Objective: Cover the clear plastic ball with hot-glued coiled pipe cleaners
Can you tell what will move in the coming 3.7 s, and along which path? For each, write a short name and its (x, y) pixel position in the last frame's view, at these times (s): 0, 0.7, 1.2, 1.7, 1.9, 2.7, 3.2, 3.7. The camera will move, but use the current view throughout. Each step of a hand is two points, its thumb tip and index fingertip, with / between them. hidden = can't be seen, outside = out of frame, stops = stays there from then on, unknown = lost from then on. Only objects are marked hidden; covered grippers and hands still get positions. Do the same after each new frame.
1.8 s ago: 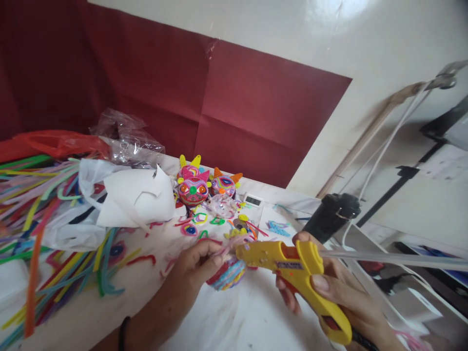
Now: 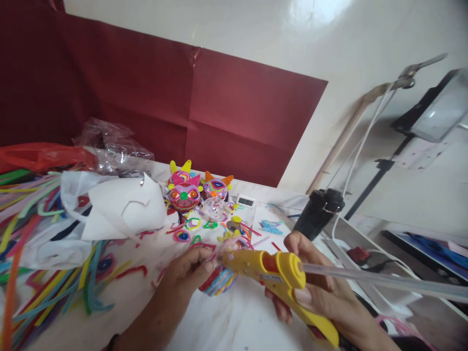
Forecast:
yellow hot glue gun: (278, 275) (284, 267) (288, 264) (292, 261) (293, 261) (294, 268) (298, 298) hidden
ball covered in multicolored pipe cleaners: (218, 274) (219, 270) (221, 268) (222, 267) (222, 267) (223, 268) (218, 259) (213, 255)
left hand: (217, 259)/(216, 270) (215, 257)/(218, 265) (215, 259)/(217, 265) (215, 260)/(216, 267) (214, 259)/(215, 265) (214, 261)/(215, 267) (209, 254)/(210, 257) (206, 251)/(208, 255)
right hand: (293, 290)/(291, 258) (298, 281)/(301, 254) (305, 278)/(302, 251) (309, 274)/(304, 248) (309, 274)/(306, 249) (313, 283)/(309, 254) (315, 323)/(318, 286) unknown

